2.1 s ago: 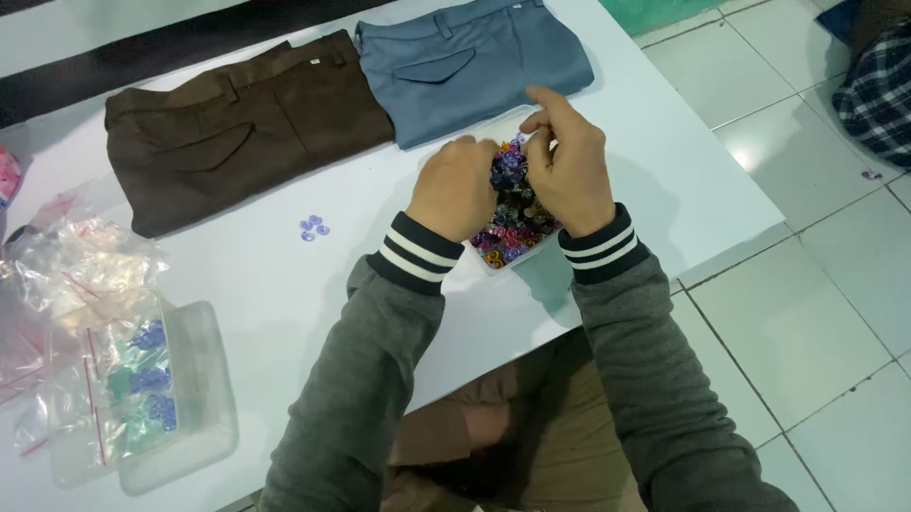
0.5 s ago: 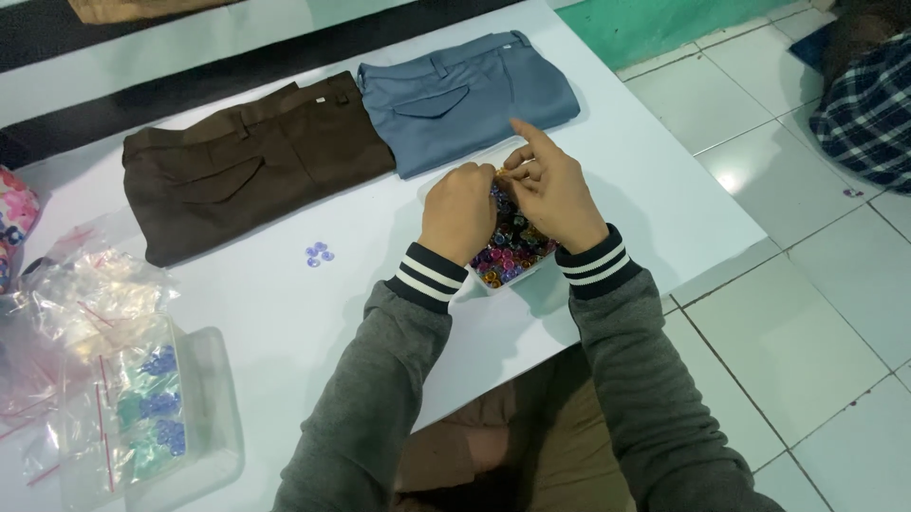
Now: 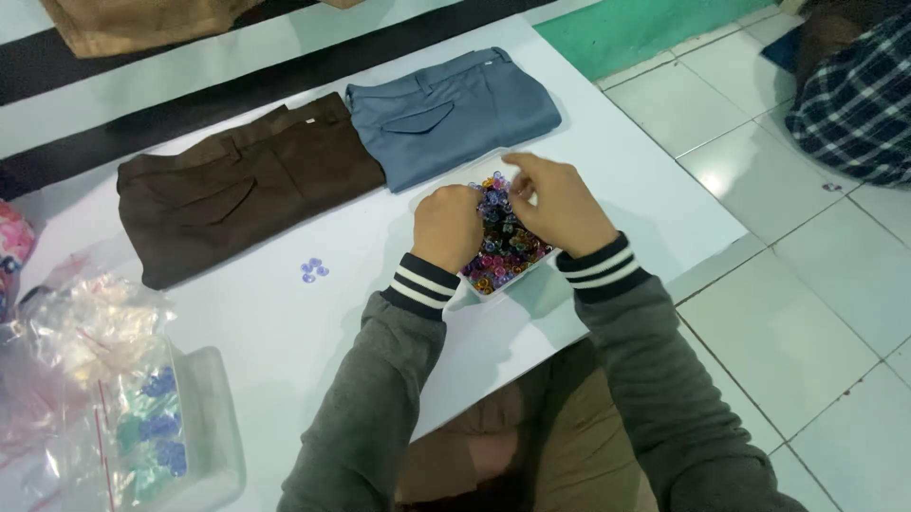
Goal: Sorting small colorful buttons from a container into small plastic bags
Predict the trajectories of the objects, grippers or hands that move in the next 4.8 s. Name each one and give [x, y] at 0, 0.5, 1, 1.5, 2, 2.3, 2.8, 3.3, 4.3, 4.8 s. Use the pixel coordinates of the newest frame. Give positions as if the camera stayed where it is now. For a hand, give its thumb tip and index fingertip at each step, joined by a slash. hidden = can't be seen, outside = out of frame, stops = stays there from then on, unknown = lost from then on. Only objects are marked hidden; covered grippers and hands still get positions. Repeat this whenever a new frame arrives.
translucent purple button: hidden hidden hidden hidden [498, 189] [448, 215] [381, 249] [313, 283] stops
translucent purple button: hidden hidden hidden hidden hidden [473, 171] [320, 272] [327, 276] stops
left hand: [467, 213]/[471, 213] [478, 206]/[484, 197] [486, 196]/[487, 186] [455, 206]/[462, 217] [483, 202]/[494, 193] [464, 192]/[471, 174] [307, 297]/[308, 286] [311, 296]/[308, 281] [299, 284]/[300, 277] [300, 288]/[297, 280]
right hand: [516, 195]/[502, 158] [506, 185]/[497, 156] [515, 192]/[508, 161] [510, 209]/[488, 193] [503, 172]/[494, 185] [478, 175]/[471, 163] [330, 281]/[325, 272] [332, 283]/[327, 270] [331, 262]/[323, 260] [336, 265]/[328, 258]

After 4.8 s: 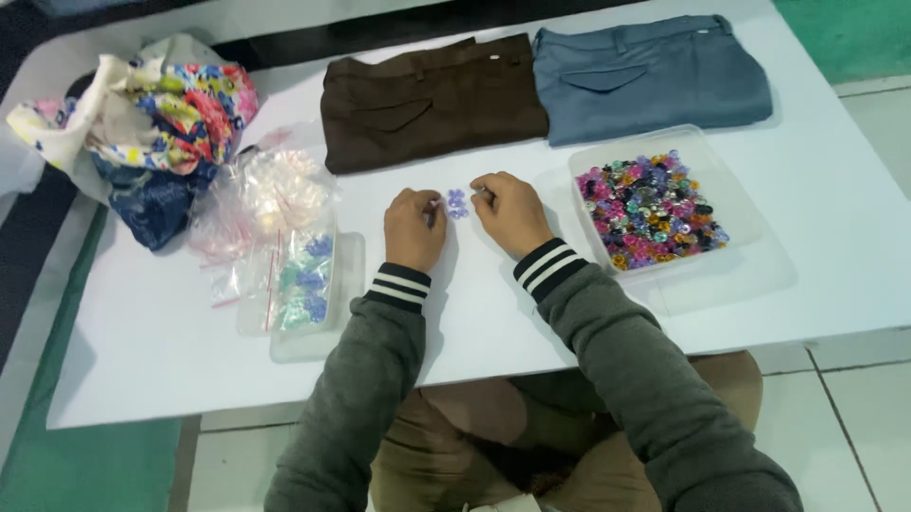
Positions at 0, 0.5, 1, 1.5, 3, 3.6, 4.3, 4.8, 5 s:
left hand: [439, 208]/[439, 200] [439, 254]/[432, 244] [531, 291]/[543, 276] [658, 192]/[683, 180] [630, 153]/[649, 156] [611, 150]/[639, 153] [614, 154]/[638, 157] [614, 152]/[640, 153] [621, 160]/[639, 166]
right hand: [479, 197]/[473, 188] [487, 226]/[484, 212] [552, 317]/[543, 297] [726, 259]/[719, 234] [680, 170]/[661, 141] [657, 195]/[651, 174] [663, 202]/[652, 192] [673, 186]/[658, 159] [671, 197]/[659, 158]

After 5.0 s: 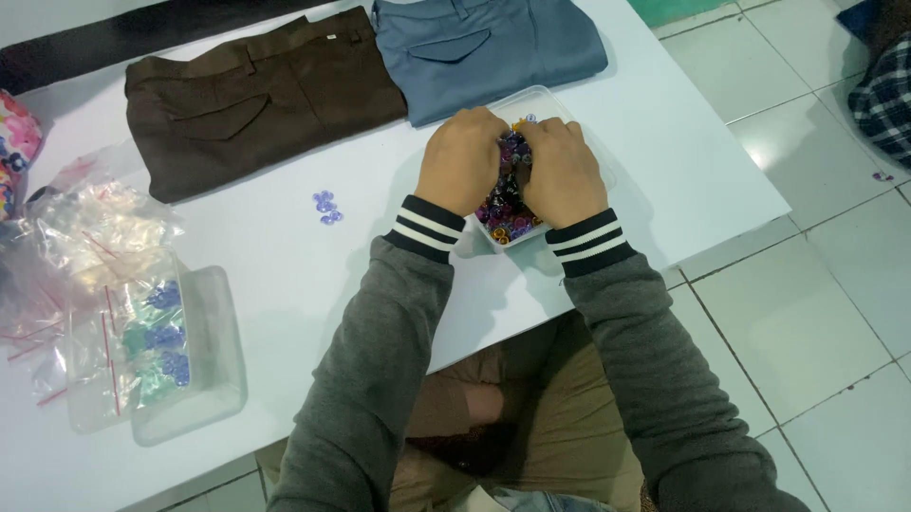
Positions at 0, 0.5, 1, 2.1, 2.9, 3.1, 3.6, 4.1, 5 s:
left hand: [486, 137]/[505, 140] [502, 145]/[508, 158] [516, 143]/[516, 157] [518, 128]/[534, 108] [500, 158]/[504, 155] [526, 159]/[523, 159] [499, 142]/[505, 139] [508, 139]/[512, 141] [511, 139]/[530, 129]
right hand: [540, 166]/[521, 129] [599, 110]/[598, 69] [591, 121]/[587, 78] [583, 131]/[568, 93] [561, 126]/[551, 118] [596, 122]/[586, 92] [551, 146]/[550, 108] [552, 149]/[535, 131] [546, 145]/[537, 113]

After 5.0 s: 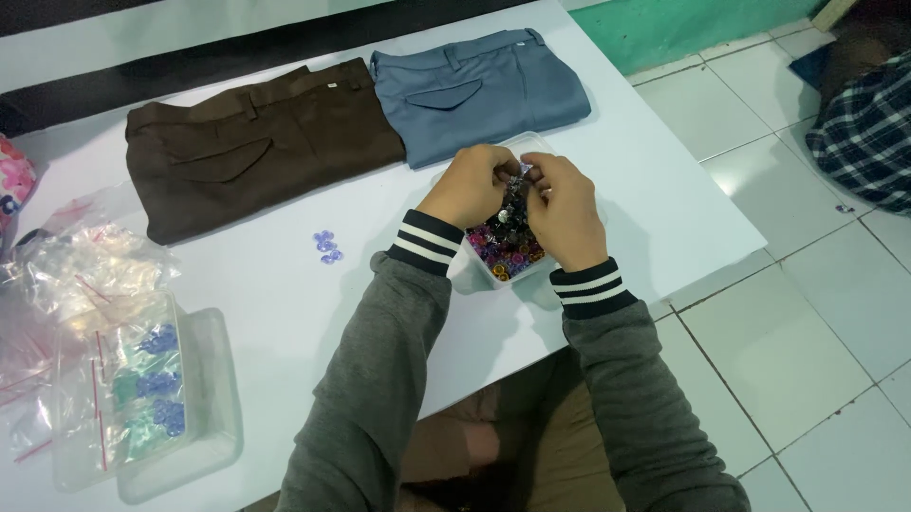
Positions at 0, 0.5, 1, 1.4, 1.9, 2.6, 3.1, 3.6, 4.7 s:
translucent purple button: [522, 169] [520, 174] [517, 179] [518, 176] [440, 213] [336, 261] [338, 262] [332, 267] [332, 267]
left hand: [501, 180]/[518, 171] [506, 181]/[519, 168] [504, 180]/[519, 162] [512, 177]/[519, 166] [409, 215]/[415, 197] [324, 273]/[327, 266] [318, 275]/[316, 269] [318, 275]/[317, 257] [256, 261]/[225, 244]
right hand: [534, 186]/[525, 157] [528, 186]/[524, 143] [522, 183]/[514, 152] [525, 179]/[517, 157] [521, 173]/[516, 159] [343, 263]/[332, 259] [344, 265]/[340, 255] [347, 259]/[333, 250] [348, 250]/[335, 232]

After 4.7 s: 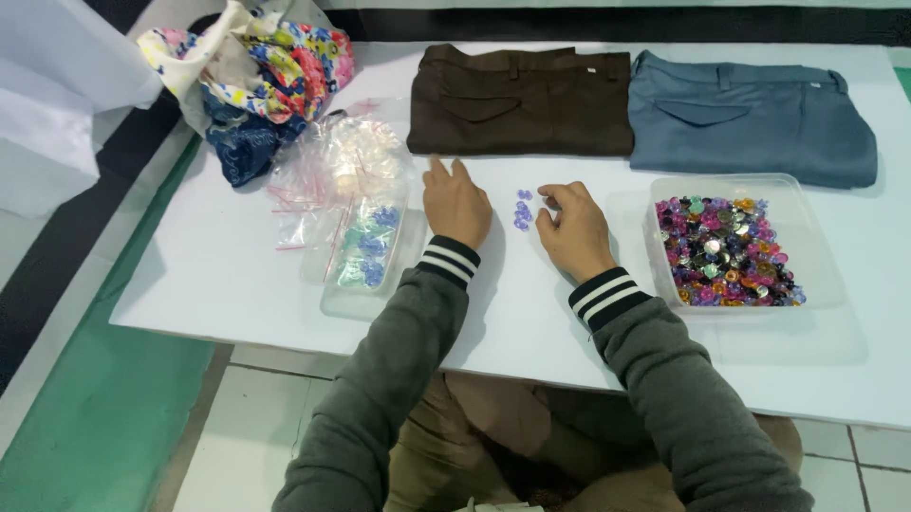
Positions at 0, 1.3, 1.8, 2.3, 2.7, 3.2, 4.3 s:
small clear zip bag: hidden [414, 173] [481, 121] [530, 125] [516, 123] [496, 143] [512, 166]
left hand: [469, 191]/[454, 168] [442, 167]/[444, 168] [471, 143]/[477, 126] [494, 137]/[479, 122] [513, 149]/[517, 143] [518, 159]/[518, 167] [508, 179]/[502, 187]
right hand: [545, 213]/[541, 194] [543, 219]/[539, 202] [544, 208]/[543, 196] [550, 143]/[548, 147] [519, 165]/[517, 144] [525, 167]/[520, 160] [517, 179]/[520, 165]

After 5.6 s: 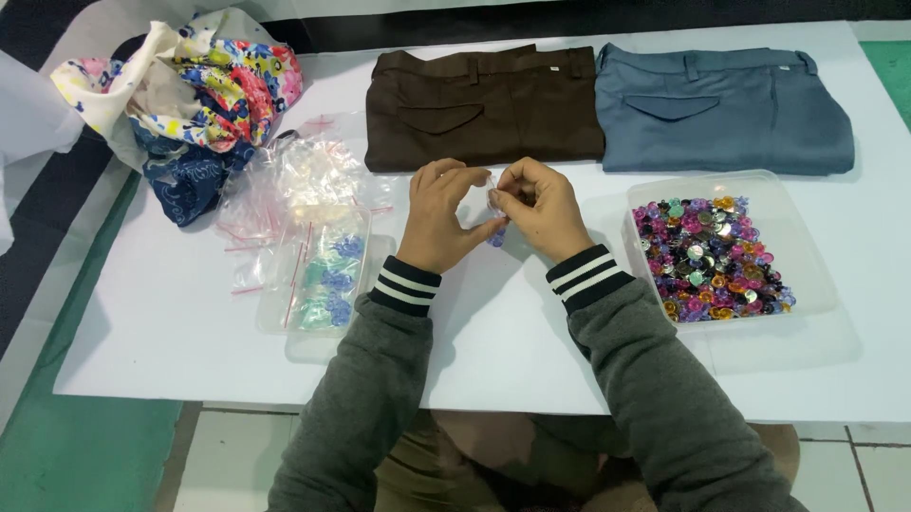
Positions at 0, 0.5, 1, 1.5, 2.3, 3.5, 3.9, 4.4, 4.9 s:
translucent purple button: [502, 209] [502, 209] [502, 209] [502, 209] [502, 209] [502, 209] [502, 209] [500, 208] [490, 173]
left hand: [503, 221]/[489, 174] [503, 222]/[487, 180] [490, 211]/[468, 186] [486, 214]/[474, 187] [483, 221]/[491, 181] [494, 217]/[484, 186] [482, 208]/[475, 185] [479, 206]/[468, 182] [494, 208]/[484, 182]
right hand: [494, 194]/[497, 188] [503, 193]/[493, 189] [520, 196]/[500, 187] [496, 207]/[491, 195] [485, 229]/[472, 199] [506, 228]/[472, 188] [527, 198]/[495, 174] [507, 208]/[495, 201] [497, 175]/[494, 167]

